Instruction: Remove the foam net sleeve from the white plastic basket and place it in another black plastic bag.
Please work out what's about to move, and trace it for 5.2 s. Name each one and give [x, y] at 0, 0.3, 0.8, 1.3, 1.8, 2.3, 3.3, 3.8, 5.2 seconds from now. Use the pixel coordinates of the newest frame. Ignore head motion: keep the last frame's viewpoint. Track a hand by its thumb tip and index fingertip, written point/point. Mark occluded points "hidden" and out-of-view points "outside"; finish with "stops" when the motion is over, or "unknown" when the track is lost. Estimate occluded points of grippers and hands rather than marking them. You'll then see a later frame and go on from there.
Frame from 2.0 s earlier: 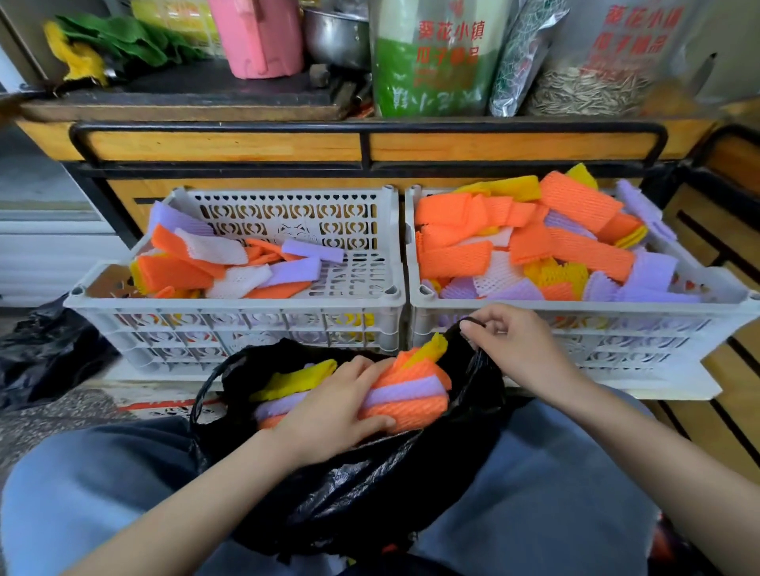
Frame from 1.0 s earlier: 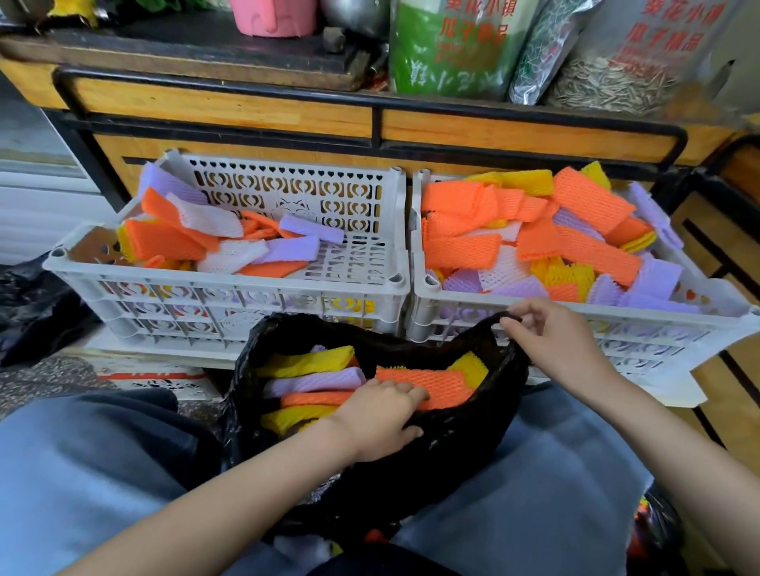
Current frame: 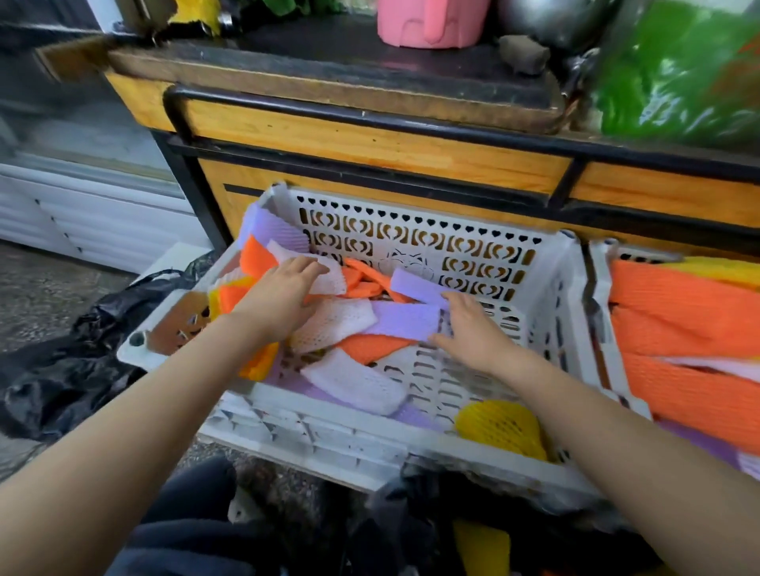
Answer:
white and purple foam sleeve pair: [291, 252] [291, 252] [311, 241] [278, 237] [232, 241] [248, 259] [264, 252] [266, 251] [298, 262]
purple foam net sleeve: [401, 321] [401, 321] [405, 290] [312, 257] [267, 267] [275, 279] hidden hidden hidden
white foam net sleeve: [354, 382] [354, 382] [354, 382] [354, 382] [346, 379] [363, 259] [285, 285] [290, 287] [312, 295]
purple foam net sleeve pair: [422, 289] [422, 289] [422, 289] [422, 289] [422, 289] [422, 289] [417, 293] [421, 296] [377, 379]
left hand: [316, 297]/[325, 260] [305, 284]/[313, 247] [303, 240]/[300, 236] [322, 263]/[321, 265] [260, 271]/[253, 252] [270, 272]/[268, 266] [284, 276]/[264, 245] [288, 276]/[270, 250] [310, 286]/[293, 255]
right hand: [423, 334]/[440, 287] [406, 341]/[418, 285] [427, 289]/[434, 281] [336, 295]/[320, 274] [348, 386]/[357, 357] [381, 258]/[382, 239] [415, 313]/[435, 286] [443, 314]/[443, 308] [402, 416]/[416, 400]

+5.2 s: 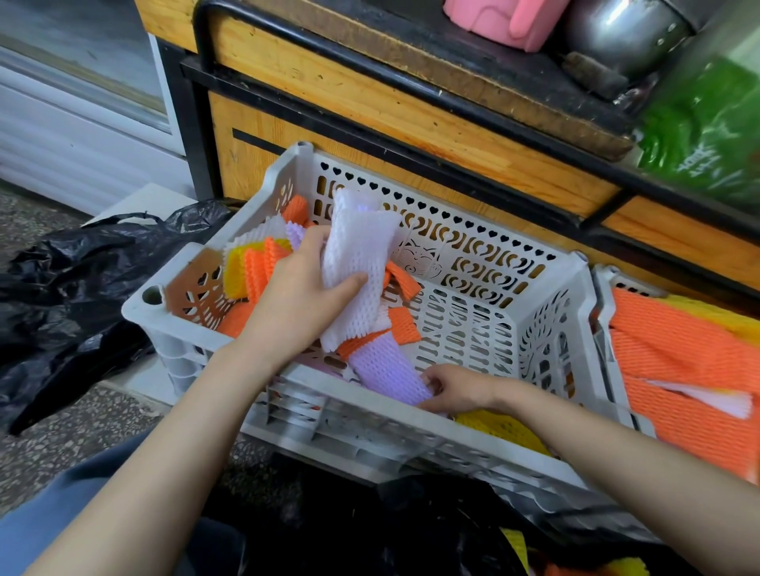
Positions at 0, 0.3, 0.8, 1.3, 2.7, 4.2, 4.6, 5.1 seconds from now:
black plastic bag: [463, 528] [463, 528] [463, 528] [463, 528] outside [467, 512] stops
white and purple foam sleeve pair: [348, 238] [367, 255] [450, 267] outside outside hidden hidden hidden
white foam net sleeve: [359, 276] [372, 295] [493, 321] outside outside hidden hidden hidden
purple foam net sleeve pair: [389, 371] [454, 345] [713, 398] hidden outside hidden hidden hidden
white foam net sleeve: [362, 313] [362, 313] [362, 313] [362, 313] [362, 313] [364, 322] [403, 293] [428, 299]
yellow foam net sleeve: [505, 430] [505, 430] [505, 430] hidden hidden [502, 430] [486, 312] [454, 294]
left hand: [362, 266]/[343, 228] [374, 288]/[362, 243] [506, 315]/[464, 261] outside outside [377, 342]/[387, 295] [414, 267]/[405, 273] [452, 291]/[445, 251]
right hand: [409, 410]/[424, 395] [449, 348]/[468, 333] [545, 342]/[585, 315] outside outside [484, 408]/[476, 378] [498, 306]/[497, 311] [456, 264]/[481, 241]

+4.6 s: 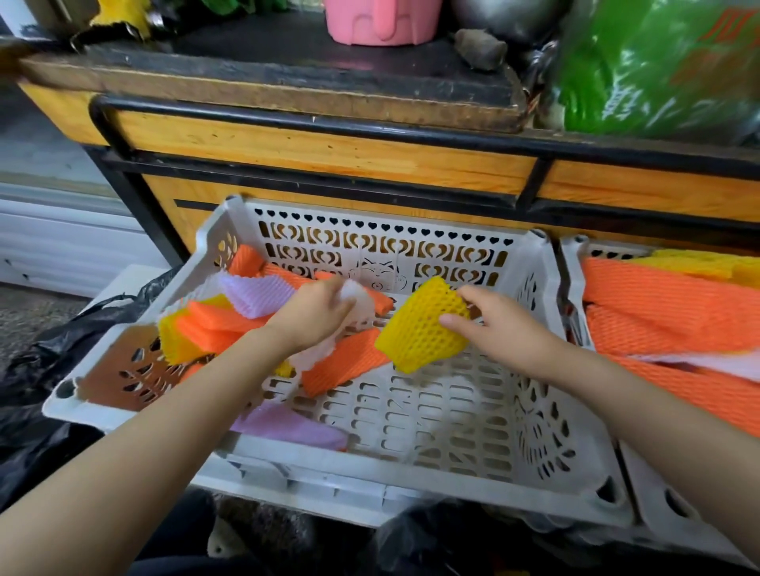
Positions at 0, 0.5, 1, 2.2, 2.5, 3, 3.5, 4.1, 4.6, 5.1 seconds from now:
white foam net sleeve: [335, 323] [315, 336] [235, 298] [231, 302] [260, 325] [187, 268] [201, 269] [297, 279] [492, 298] outside
yellow foam net sleeve: [422, 324] [360, 319] [280, 287] [272, 291] [275, 297] [209, 266] [225, 267] [233, 274] [502, 276] outside
purple and orange foam sleeve pair: [291, 428] [291, 428] [291, 428] [383, 296] [306, 279] [261, 266] [273, 273] [290, 281] [559, 269] outside
orange foam net sleeve: [344, 361] [344, 361] [344, 361] [344, 361] [344, 361] [344, 361] [358, 362] [384, 286] [619, 310] outside
left hand: [353, 291]/[348, 298] [359, 316]/[347, 275] [271, 286]/[249, 255] [267, 286]/[241, 277] [275, 277]/[275, 297] [264, 280]/[220, 276] [275, 284]/[232, 278] [297, 289]/[250, 285] [629, 310]/[530, 285] outside
right hand: [432, 315]/[438, 319] [353, 289]/[378, 257] [314, 406]/[333, 418] [384, 318]/[396, 302] [296, 341]/[302, 291] [339, 339]/[331, 317] [362, 365]/[375, 352] [397, 290]/[408, 267] [580, 361]/[602, 264] outside

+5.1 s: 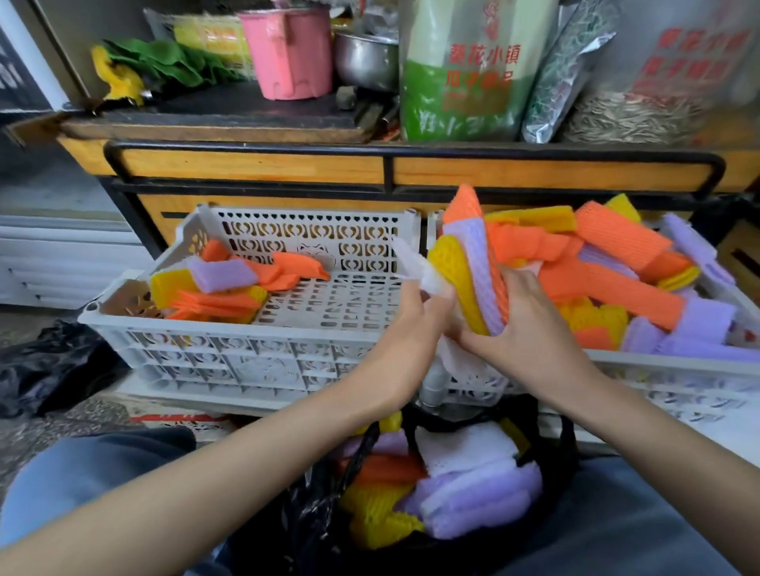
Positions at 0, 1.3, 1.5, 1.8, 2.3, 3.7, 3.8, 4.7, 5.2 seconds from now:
black plastic bag: [422, 499] [414, 497] [414, 497] [430, 506] [398, 466] stops
white foam net sleeve: [437, 303] [329, 463] [334, 466] [344, 471] [358, 477] stops
yellow foam net sleeve: [457, 283] [316, 439] [327, 484] [339, 504] [327, 471] stops
purple and orange foam sleeve pair: [477, 264] [315, 412] [316, 464] [323, 487] [322, 443] stops
orange foam net sleeve: [493, 267] [310, 400] [304, 437] [311, 456] [318, 406] stops
purple foam net sleeve: [221, 274] [221, 274] [221, 274] [221, 274] [221, 274] [208, 226] [196, 229] [135, 217] [132, 220]
orange foam net sleeve pair: [214, 305] [214, 305] [214, 305] [214, 305] [214, 305] [240, 237] [231, 238] [163, 233] [163, 235]
long yellow foam net sleeve: [172, 286] [172, 286] [172, 286] [172, 286] [172, 286] [172, 286] [172, 286] [172, 286] [229, 285]
left hand: [465, 285]/[448, 293] [250, 385]/[253, 400] [234, 385]/[239, 395] [242, 405]/[245, 407] [207, 325]/[207, 315] [198, 258]/[194, 245] [190, 262]/[184, 246] [167, 249]/[144, 241] [164, 247]/[139, 240]
right hand: [442, 326]/[478, 260] [337, 448]/[321, 403] [320, 468]/[313, 450] [325, 489]/[310, 463] [278, 322]/[271, 315] [249, 234]/[241, 237] [244, 231]/[233, 237] [210, 316]/[229, 311] [241, 307]/[240, 296]

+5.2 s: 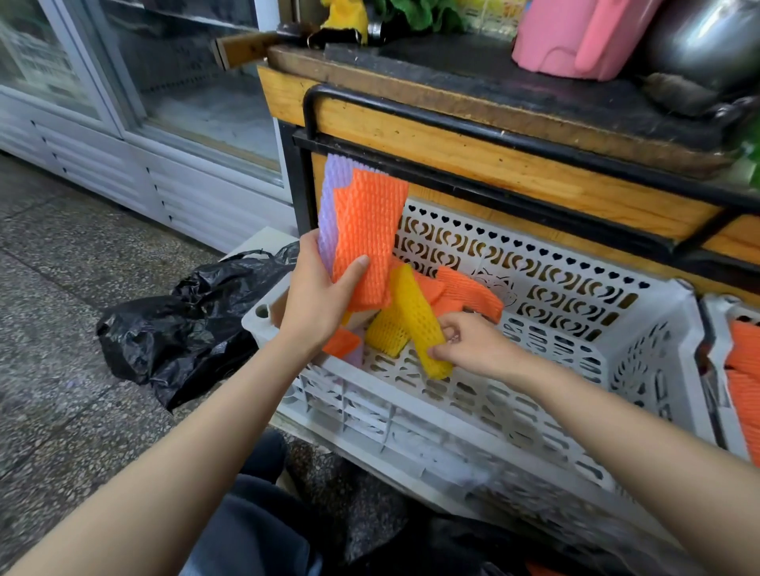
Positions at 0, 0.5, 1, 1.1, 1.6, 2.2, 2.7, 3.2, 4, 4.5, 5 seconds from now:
black plastic bag: [487, 551] [487, 551] [487, 551] [487, 551] [487, 551] outside outside outside outside hidden hidden
purple foam net sleeve: [341, 208] [449, 206] [758, 322] outside outside outside outside outside outside hidden hidden
orange foam net sleeve pair: [368, 238] [484, 253] outside outside outside outside outside hidden hidden hidden hidden
long yellow foam net sleeve: [419, 321] [663, 285] outside outside outside outside outside outside outside hidden hidden
orange foam net sleeve: [425, 289] [425, 289] [425, 289] [425, 289] [425, 289] [425, 289] [425, 289] [425, 289] [425, 289] [425, 289] [415, 277]
left hand: [364, 254]/[331, 230] [506, 281]/[455, 244] outside/[756, 379] outside outside outside outside outside [434, 342]/[441, 321] [418, 299]/[419, 269] [417, 287]/[422, 279]
right hand: [422, 351]/[427, 339] [561, 319]/[574, 267] outside outside outside outside outside outside [585, 365]/[582, 326] [485, 316]/[497, 289] [479, 307]/[475, 297]

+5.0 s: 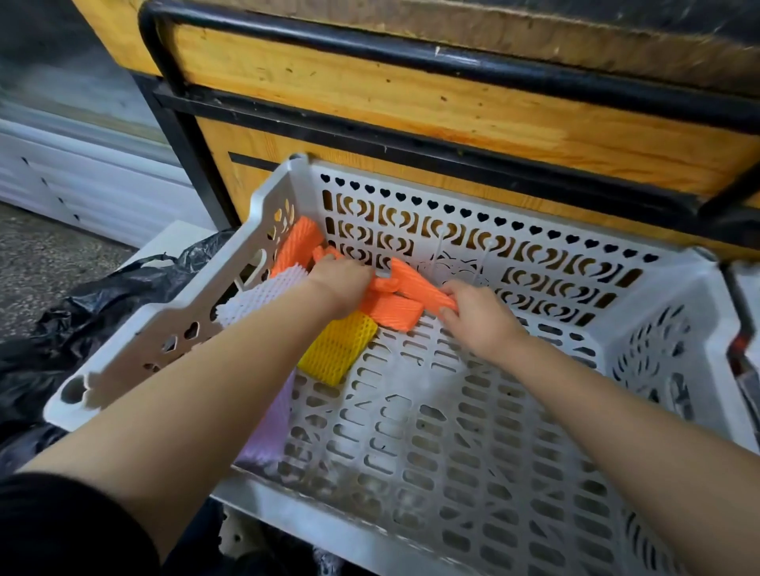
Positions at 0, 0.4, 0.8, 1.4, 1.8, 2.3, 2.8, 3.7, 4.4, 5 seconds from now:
orange foam net sleeve: [356, 273] [376, 240] [280, 240] [231, 224] [226, 225] [240, 238] [145, 189] [233, 222] hidden outside
orange foam net sleeve: [420, 287] [448, 233] [309, 242] [260, 230] [257, 232] [267, 247] [180, 179] [262, 214] hidden outside
short yellow foam net sleeve: [337, 346] [337, 346] [337, 346] [325, 346] [382, 320] [291, 255] [182, 234] [246, 265] hidden hidden
orange foam net sleeve: [392, 309] [392, 309] [392, 309] [392, 309] [382, 296] [291, 197] [234, 202] [297, 244] hidden outside
white foam net sleeve: [261, 297] [261, 297] [261, 297] [261, 297] [261, 297] [261, 297] [261, 297] [366, 240] hidden hidden
left hand: [363, 284]/[370, 271] [378, 213]/[378, 236] [314, 235]/[294, 204] [257, 235]/[236, 218] [254, 231]/[235, 215] [257, 224]/[263, 224] [239, 225]/[186, 198] [308, 268]/[265, 223] unknown
right hand: [443, 304]/[437, 288] [469, 251]/[466, 223] [345, 289]/[332, 264] [327, 338]/[346, 292] [387, 325]/[399, 315] [269, 289]/[295, 203] [308, 304]/[326, 278] [372, 263]/[402, 218] unknown

